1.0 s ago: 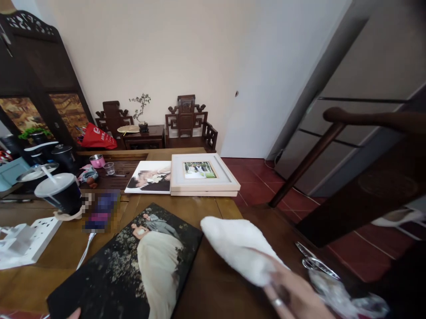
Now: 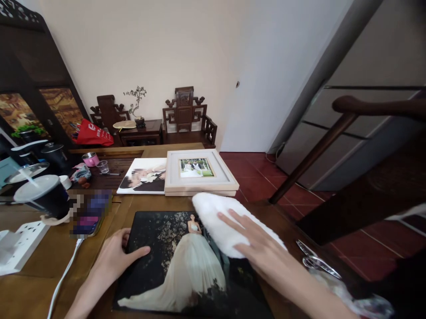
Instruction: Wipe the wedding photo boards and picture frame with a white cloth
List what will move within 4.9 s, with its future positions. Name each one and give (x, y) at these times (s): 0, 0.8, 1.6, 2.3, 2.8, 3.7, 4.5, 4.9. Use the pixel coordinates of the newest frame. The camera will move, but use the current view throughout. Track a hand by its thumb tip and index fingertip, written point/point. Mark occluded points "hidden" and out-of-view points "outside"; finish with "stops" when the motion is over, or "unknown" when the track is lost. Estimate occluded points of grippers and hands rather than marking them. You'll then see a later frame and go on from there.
fluffy white cloth: (233, 226) (235, 254) (243, 280) (252, 309) (216, 214) (213, 217) (209, 220) (231, 291)
left hand: (147, 247)/(138, 234) (152, 254)/(154, 231) (152, 251)/(152, 228) (152, 252)/(150, 229) (146, 249)/(149, 228) stops
right hand: (250, 248)/(235, 254) (252, 288)/(220, 285) unknown

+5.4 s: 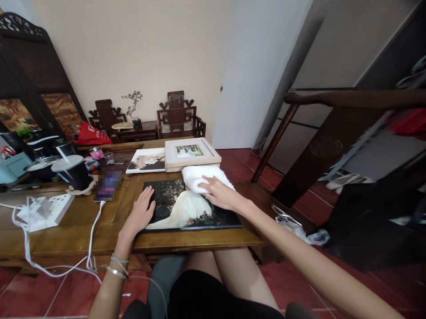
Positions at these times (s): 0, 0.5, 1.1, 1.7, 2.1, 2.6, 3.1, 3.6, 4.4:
fluffy white cloth: (206, 181) (211, 206) (215, 204) (197, 181) (205, 218) (187, 185) (185, 199) (182, 201) (173, 204)
left hand: (154, 201)/(155, 190) (154, 200)/(156, 190) (154, 201)/(156, 190) (154, 200)/(157, 192) (156, 201)/(158, 191) (154, 200)/(156, 191) (153, 201)/(156, 192) (152, 200)/(156, 191) (147, 192)/(149, 180)
right hand: (207, 194)/(197, 189) (220, 229)/(203, 225) (219, 229)/(204, 226) (191, 194)/(182, 188) (210, 248)/(193, 243) (179, 200)/(170, 196) (180, 218)/(170, 213) (178, 223)/(166, 218) (167, 229)/(156, 227)

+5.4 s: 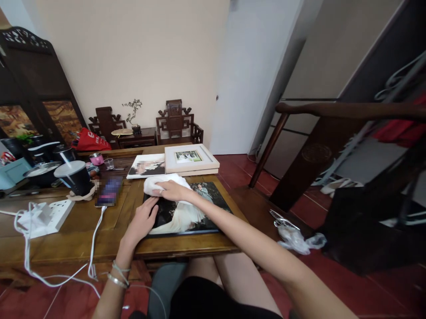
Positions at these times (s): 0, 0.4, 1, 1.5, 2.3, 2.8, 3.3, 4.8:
fluffy white cloth: (166, 186) (207, 185) (203, 185) (221, 215) (209, 191) (215, 207) (213, 204) (188, 187)
right hand: (155, 191)/(153, 188) (203, 194)/(200, 193) (203, 192)/(201, 194) (227, 238)/(220, 239) (209, 202)/(206, 203) (219, 228)/(209, 228) (211, 226)/(200, 224) (175, 199)/(172, 196)

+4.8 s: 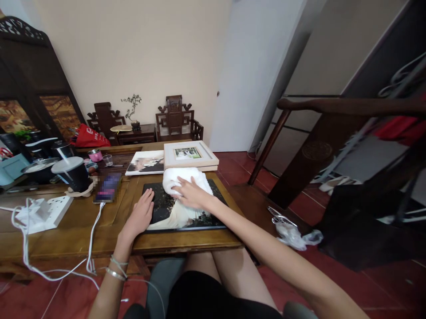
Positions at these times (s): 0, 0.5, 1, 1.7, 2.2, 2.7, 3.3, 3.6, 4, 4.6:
fluffy white cloth: (186, 183) (190, 214) (180, 195) (185, 191) (191, 212) (162, 182) (204, 181) (215, 217) (202, 180) (222, 219)
right hand: (173, 196)/(170, 192) (190, 241)/(177, 237) (169, 215)/(162, 210) (169, 205)/(165, 198) (190, 236)/(182, 234) (149, 185)/(148, 184) (197, 193)/(194, 192) (217, 241)/(211, 246) (195, 188)/(191, 187) (223, 244)/(221, 250)

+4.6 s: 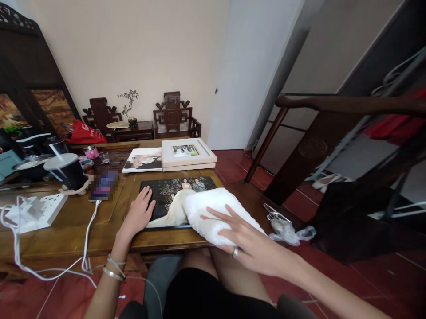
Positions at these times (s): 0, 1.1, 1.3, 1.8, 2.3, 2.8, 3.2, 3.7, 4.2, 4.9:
fluffy white cloth: (220, 216) (212, 203) (201, 178) (213, 217) (190, 180) (200, 216) (185, 179) (187, 208) (179, 189) (184, 185)
right hand: (221, 242)/(219, 248) (211, 222)/(208, 225) (194, 188)/(192, 191) (213, 243)/(211, 248) (178, 189)/(176, 186) (201, 245)/(194, 246) (169, 188)/(168, 184) (182, 234)/(171, 230) (166, 207)/(161, 204) (167, 196)/(164, 192)

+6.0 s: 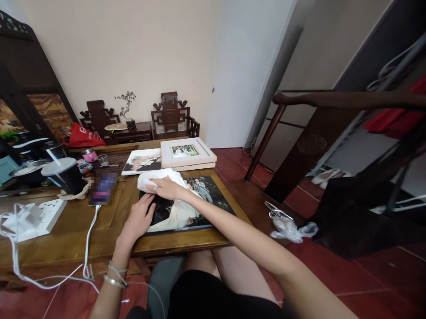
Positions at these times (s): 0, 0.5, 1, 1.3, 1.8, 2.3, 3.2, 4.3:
fluffy white cloth: (162, 182) (209, 191) (201, 186) (203, 184) (210, 201) (210, 189) (207, 185) (217, 202)
right hand: (149, 186)/(148, 186) (202, 203)/(199, 204) (196, 196)/(192, 196) (196, 195)/(193, 195) (209, 220)/(208, 223) (205, 204)/(203, 205) (199, 196)/(198, 197) (213, 219)/(210, 222)

